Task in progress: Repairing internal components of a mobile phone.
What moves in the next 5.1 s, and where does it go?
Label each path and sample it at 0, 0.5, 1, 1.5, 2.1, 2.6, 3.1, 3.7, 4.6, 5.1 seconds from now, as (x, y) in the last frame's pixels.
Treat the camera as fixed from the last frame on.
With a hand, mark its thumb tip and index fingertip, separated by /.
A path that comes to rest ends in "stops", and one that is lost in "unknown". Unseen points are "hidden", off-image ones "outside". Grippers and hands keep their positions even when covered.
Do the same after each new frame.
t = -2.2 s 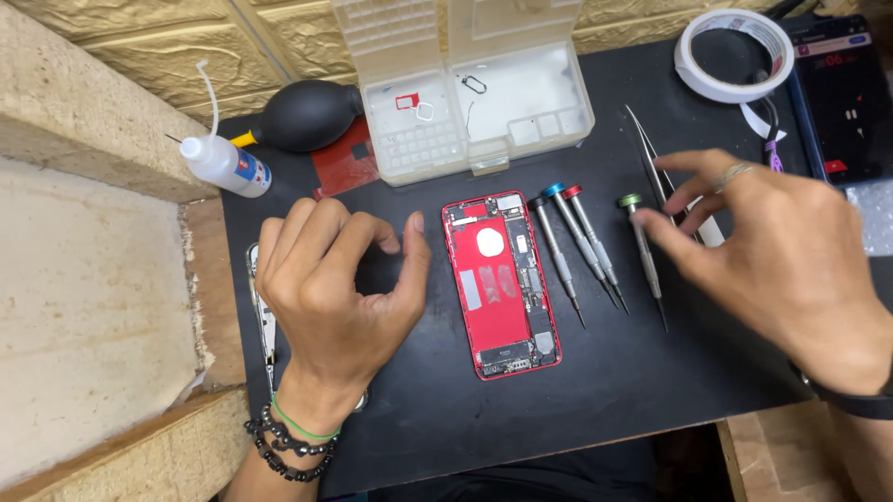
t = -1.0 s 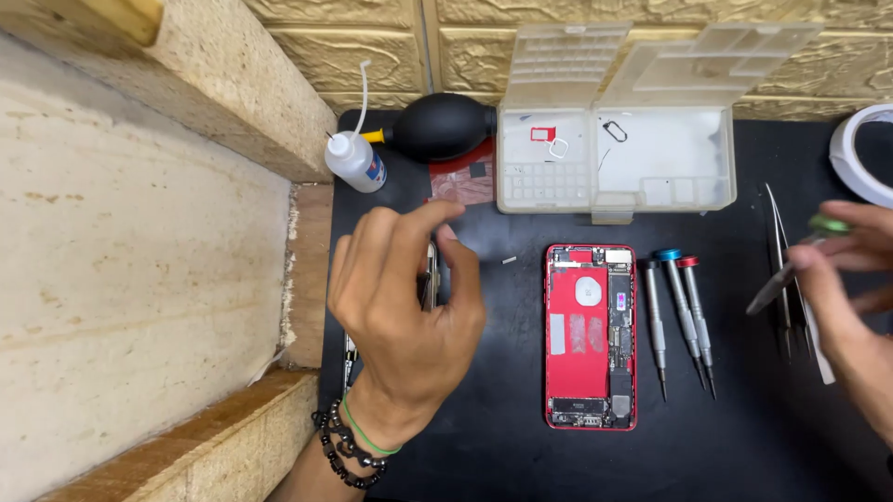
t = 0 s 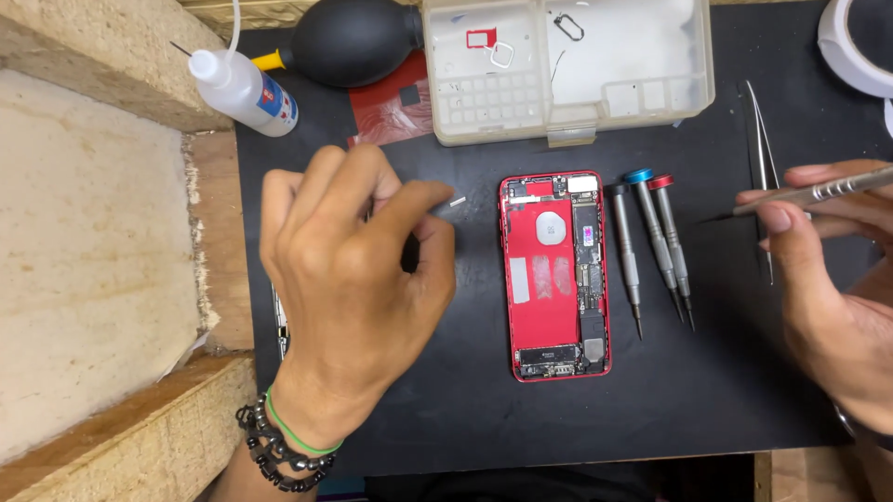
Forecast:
green-capped precision screwdriver: (812, 195) (558, 121) (526, 129) (513, 140) (531, 142) (796, 227) (787, 282) (758, 340) (752, 343) (745, 345)
left hand: (407, 203)/(440, 201) (332, 207)/(386, 174) (322, 216)/(362, 178) (324, 211)/(365, 179) (330, 213)/(371, 182) (476, 210)/(488, 233) (518, 268)/(523, 272) (496, 253)/(497, 294) (504, 254)/(496, 292) (507, 256)/(496, 293)
right hand: (776, 191)/(772, 208) (535, 150)/(640, 51) (510, 154)/(592, 64) (495, 165)/(570, 83) (507, 170)/(583, 82) (808, 227)/(753, 269) (739, 278)/(746, 308) (704, 334)/(723, 305) (687, 318)/(704, 309) (680, 330)/(696, 306)

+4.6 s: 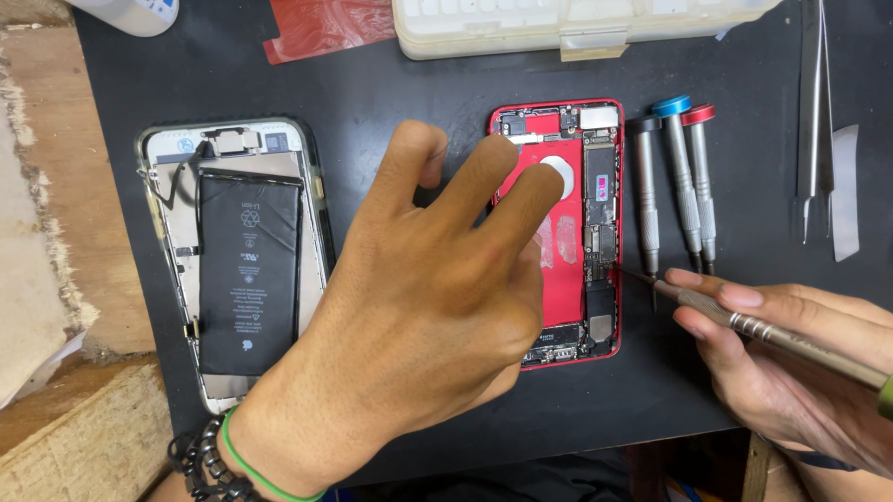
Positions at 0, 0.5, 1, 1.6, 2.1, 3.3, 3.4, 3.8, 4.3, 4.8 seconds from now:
green-capped precision screwdriver: (760, 330) (756, 336) (756, 337) (760, 325) (764, 305) (784, 292) (847, 272) (871, 209) outside outside
left hand: (484, 245)/(474, 300) (488, 246)/(473, 301) (476, 261)/(471, 305) (507, 261)/(477, 289) (509, 267)/(472, 292) (512, 264)/(474, 293) (514, 265)/(475, 294) (548, 300)/(560, 251) (606, 369)/(633, 262) (619, 337)/(604, 251)
right hand: (690, 300)/(712, 291) (684, 317)/(708, 291) (678, 328)/(725, 259) (684, 304)/(734, 299) (713, 307)/(725, 251) (696, 274)/(741, 281) (826, 263)/(849, 272) (887, 196)/(852, 213) (888, 189)/(889, 212) (847, 199)/(890, 228)

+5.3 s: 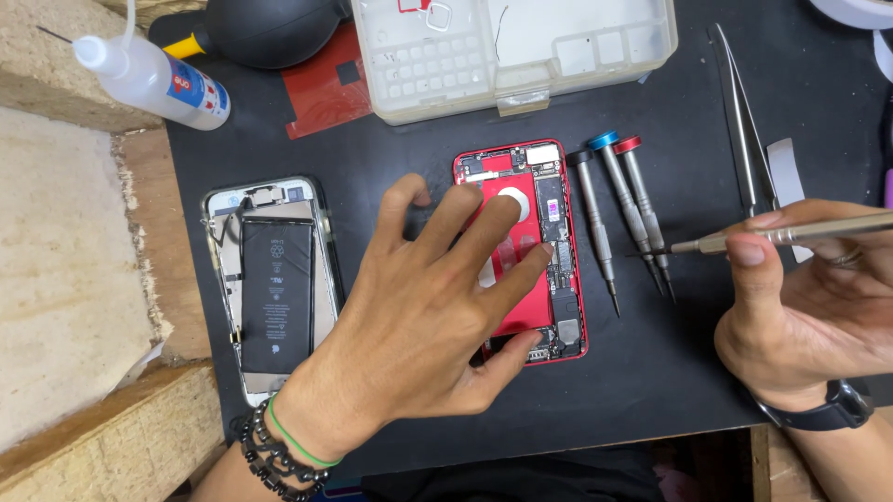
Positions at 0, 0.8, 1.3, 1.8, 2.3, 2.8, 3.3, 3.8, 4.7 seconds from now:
green-capped precision screwdriver: (781, 236) (762, 238) (769, 232) (786, 237) (752, 298) (752, 308) outside (695, 211) (666, 221)
left hand: (541, 337)/(532, 249) (535, 320)/(533, 244) (569, 355)/(494, 259) (553, 321)/(504, 268) (460, 208)/(454, 201) (470, 209)/(461, 202) (465, 200)/(446, 203) (399, 192)/(384, 237) (403, 196)/(371, 241)
right hand: (744, 215)/(772, 241) (738, 221)/(760, 260) (733, 213)/(755, 250) (746, 212)/(786, 235) (678, 276)/(838, 319) (669, 269)/(807, 314) (836, 169)/outside (690, 218)/(714, 110) (664, 206)/(683, 126)

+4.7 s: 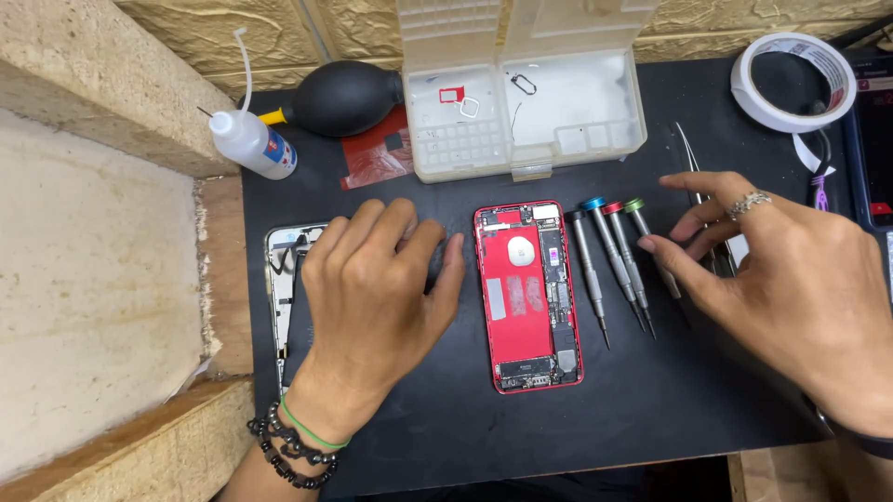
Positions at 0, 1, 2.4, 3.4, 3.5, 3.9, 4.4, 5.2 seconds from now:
red-capped precision screwdriver: (632, 268) (632, 268) (633, 260) (663, 161) (668, 123) (481, 33) (445, 48) (450, 45)
left hand: (450, 227)/(422, 262) (443, 227)/(417, 259) (447, 227)/(422, 255) (443, 227)/(420, 256) (442, 227)/(419, 254) (437, 233)/(419, 254) (423, 225)/(412, 263) (444, 259)/(450, 221)
right hand: (657, 245)/(669, 183) (641, 263)/(625, 205) (636, 265)/(613, 201) (651, 181)/(713, 86) (650, 137)/(725, 37) (480, 36)/outside (446, 58)/outside (445, 53)/outside

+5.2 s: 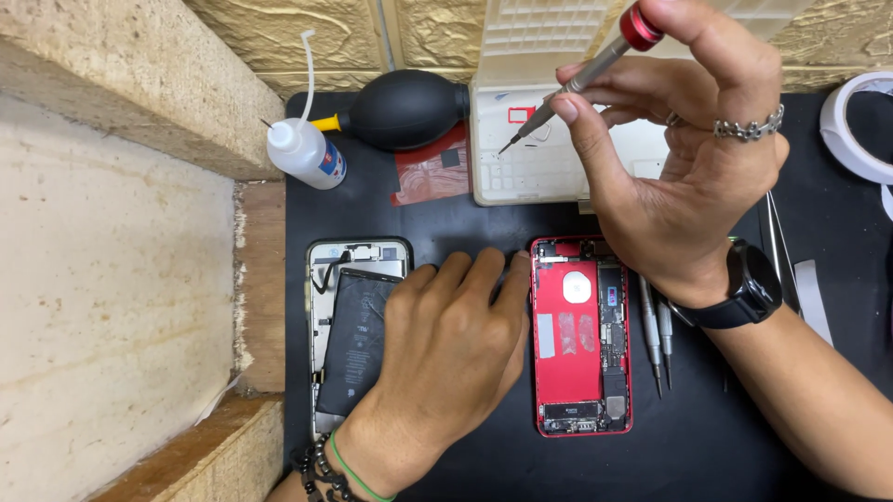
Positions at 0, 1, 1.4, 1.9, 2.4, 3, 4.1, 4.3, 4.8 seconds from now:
red-capped precision screwdriver: (579, 85) (576, 87) (574, 81) (566, 94) (572, 104) (593, 96) (567, 97) (564, 97) (579, 94)
left hand: (507, 296)/(519, 257) (506, 304)/(528, 248) (511, 314)/(528, 243) (514, 302)/(525, 246) (515, 299)/(528, 244) (514, 294)/(530, 249) (512, 296)/(526, 241) (509, 298)/(526, 240) (508, 294)/(515, 252)
right hand: (558, 85)/(660, 16) (558, 88)/(668, 15) (561, 93)/(664, 18) (559, 103)/(655, 29) (564, 108)/(656, 40) (584, 98)/(686, 23) (559, 112)/(657, 39) (555, 110)/(657, 37) (565, 105)/(667, 38)

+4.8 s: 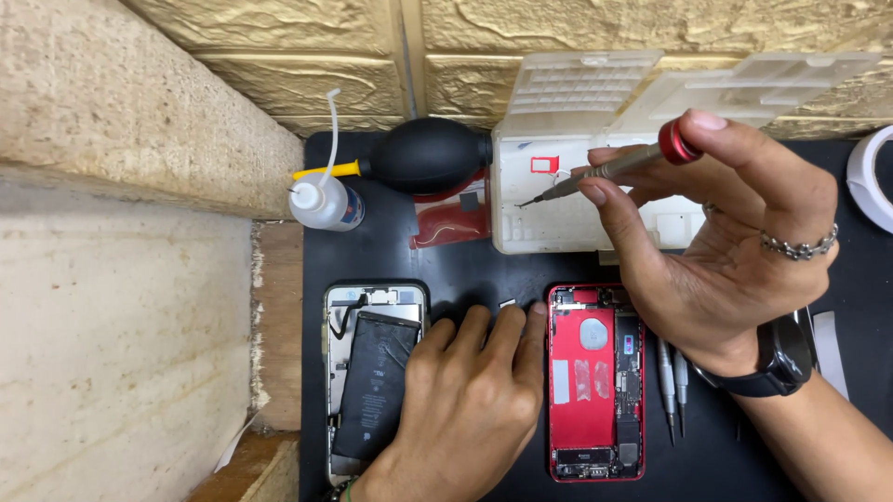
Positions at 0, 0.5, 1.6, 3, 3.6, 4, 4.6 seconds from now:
red-capped precision screwdriver: (608, 170) (615, 167) (641, 146) (631, 156) (616, 322) (606, 328) (611, 328)
left hand: (528, 348)/(536, 306) (525, 354)/(531, 307) (530, 340)/(530, 324) (431, 310)/(469, 296) (472, 412)/(484, 399) (489, 427)/(503, 371) (498, 413)/(515, 371)
right hand: (592, 174)/(703, 133) (593, 173)/(702, 124) (609, 137)/(746, 85) (621, 147)/(730, 62) (621, 315)/(714, 288) (608, 321)/(697, 302) (610, 321)/(703, 302)

